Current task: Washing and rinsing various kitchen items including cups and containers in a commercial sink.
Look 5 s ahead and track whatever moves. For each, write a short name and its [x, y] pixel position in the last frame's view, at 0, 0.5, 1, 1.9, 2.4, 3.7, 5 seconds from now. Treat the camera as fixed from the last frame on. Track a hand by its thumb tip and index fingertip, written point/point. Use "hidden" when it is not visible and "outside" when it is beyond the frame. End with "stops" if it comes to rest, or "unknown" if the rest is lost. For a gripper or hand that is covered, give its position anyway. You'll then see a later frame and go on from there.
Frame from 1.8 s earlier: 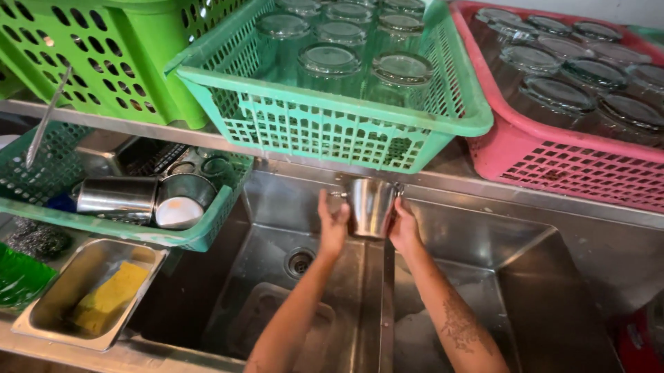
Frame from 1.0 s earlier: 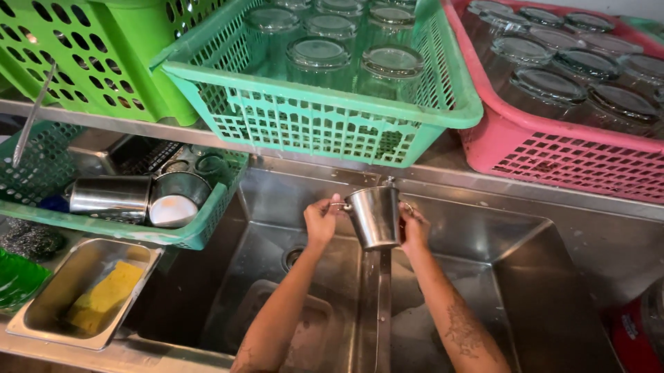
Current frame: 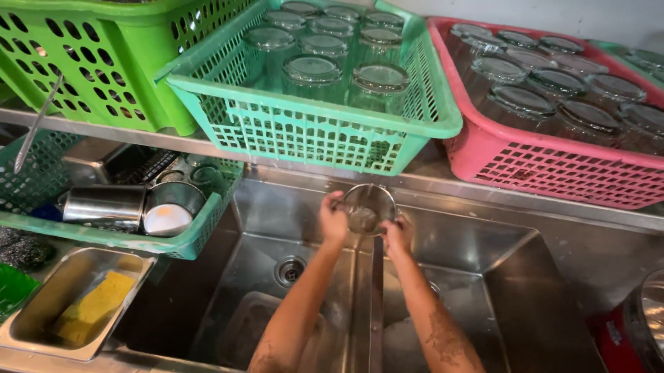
small steel bucket with ring handles: [368, 209] [350, 216] [353, 228] [364, 212] [314, 277] [326, 280] [161, 173]
left hand: [342, 208]/[341, 193] [376, 208]/[372, 201] [367, 237]/[357, 233] [337, 207]/[339, 210] [293, 252]/[306, 255] [296, 273]/[295, 271] [135, 197]/[126, 180]
right hand: [383, 222]/[388, 222] [374, 208]/[385, 228] [384, 210]/[394, 208] [391, 224]/[398, 212] [339, 246]/[332, 248] [377, 270]/[365, 263] [193, 171]/[197, 166]

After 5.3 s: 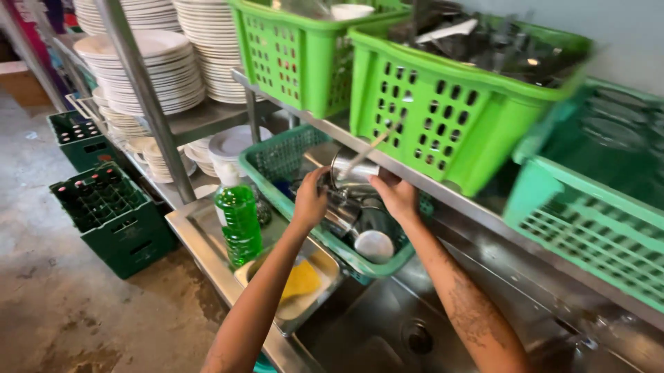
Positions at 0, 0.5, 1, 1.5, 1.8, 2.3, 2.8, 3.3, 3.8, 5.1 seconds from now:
small steel bucket with ring handles: [355, 175] [321, 164] [310, 181] stops
translucent plastic container: [373, 357] [373, 357] [373, 357] [373, 357] [373, 357] [373, 357] outside outside [467, 313] [553, 329]
left hand: [325, 188]/[327, 166] [321, 201]/[298, 169] [328, 206]/[303, 171] [374, 239]/[374, 218] [430, 346]/[432, 339] outside outside outside [402, 292]/[408, 299] [509, 312]/[524, 291]
right hand: [371, 178]/[384, 165] [316, 154]/[332, 134] [315, 186]/[322, 158] [381, 231]/[380, 213] [443, 357]/[443, 352] outside outside outside outside/[559, 371] outside/[593, 361]

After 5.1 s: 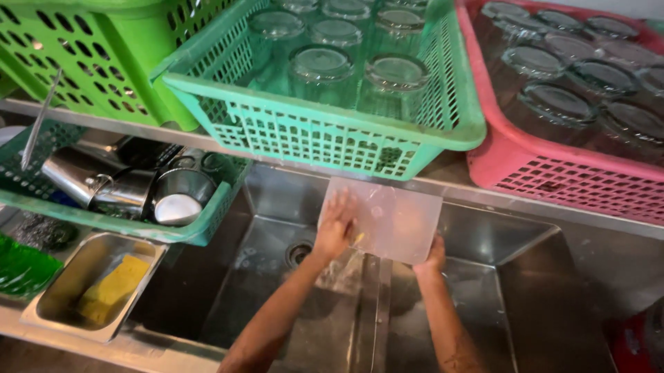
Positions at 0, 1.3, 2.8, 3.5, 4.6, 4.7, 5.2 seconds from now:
translucent plastic container: [382, 221] [362, 231] [369, 234] [373, 240] [364, 213] [366, 217] [357, 234]
left hand: [351, 221]/[356, 198] [397, 228]/[389, 199] [386, 214]/[383, 191] [376, 280]/[384, 247] [289, 209]/[295, 194] [295, 215]/[297, 194] [301, 230]/[309, 190]
right hand: [436, 232]/[426, 224] [413, 238]/[403, 235] [425, 257]/[414, 252] [427, 257]/[413, 252] [452, 210]/[413, 199] [454, 209]/[416, 194] [412, 233]/[401, 219]

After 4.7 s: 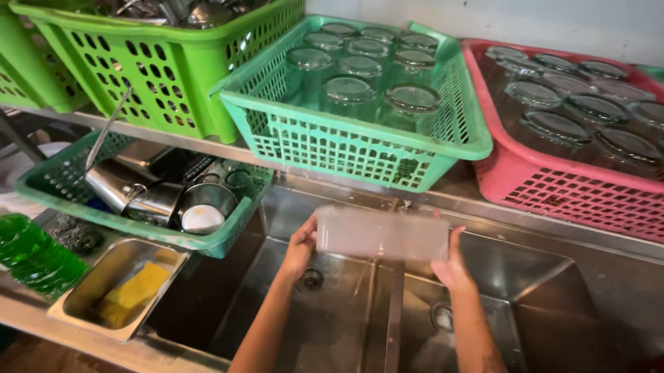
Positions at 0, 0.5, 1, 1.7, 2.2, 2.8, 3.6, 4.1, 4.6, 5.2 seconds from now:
translucent plastic container: [382, 234] [374, 252] [363, 252] [367, 253] [385, 247] [346, 267] [303, 315] [309, 337] stops
left hand: [316, 232]/[318, 213] [322, 245]/[330, 208] [372, 243]/[356, 217] [368, 218]/[364, 208] [386, 253]/[390, 234] [343, 284]/[350, 270] [289, 300]/[286, 294] [328, 253]/[334, 252] [344, 263]/[353, 254] [325, 269]/[334, 260]
right hand: [465, 226]/[429, 215] [426, 253]/[415, 240] [414, 263]/[409, 264] [423, 268]/[419, 267] [431, 261]/[430, 260] [360, 278]/[392, 248] [336, 300]/[343, 286] [406, 235]/[402, 231] [382, 217]/[380, 219] [375, 241]/[368, 238]

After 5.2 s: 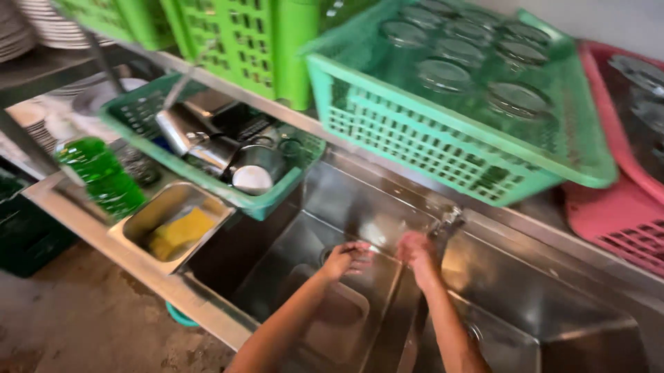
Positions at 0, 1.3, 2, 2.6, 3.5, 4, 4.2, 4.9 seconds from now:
clear drinking glass: [261, 143] [261, 143] hidden hidden [246, 152] [266, 220] [303, 250] outside
green-tinted drinking glass: [292, 150] hidden hidden hidden [318, 183] [321, 252] [351, 283] outside
left hand: [357, 252]/[368, 246] [234, 168]/[246, 156] [281, 152]/[281, 146] [310, 145]/[310, 133] [233, 130]/[240, 130] [256, 184]/[276, 201] [296, 218]/[311, 231] outside
right hand: [414, 238]/[408, 233] [295, 172]/[294, 141] [306, 172]/[312, 154] [316, 158]/[323, 153] [336, 170]/[325, 172] [338, 241]/[328, 235] [360, 272]/[365, 266] outside

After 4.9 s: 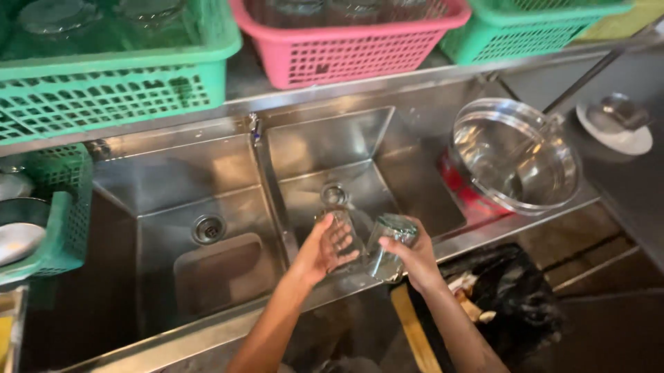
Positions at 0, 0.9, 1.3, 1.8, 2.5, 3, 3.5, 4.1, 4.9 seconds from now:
clear drinking glass: [340, 240] [519, 40] outside outside [475, 13] hidden hidden hidden hidden
green-tinted drinking glass: [391, 247] [609, 35] outside outside [505, 14] hidden hidden hidden hidden
left hand: [326, 220]/[342, 223] [556, 5]/outside outside outside [480, 29]/outside [526, 18]/outside [267, 294]/[206, 248] [76, 368]/[6, 326] outside
right hand: [383, 242]/[394, 220] [635, 16]/[605, 1] outside [508, 4]/outside [504, 25]/outside [542, 14]/outside [315, 255]/[272, 235] [141, 276]/[112, 249] [19, 224]/[22, 166]

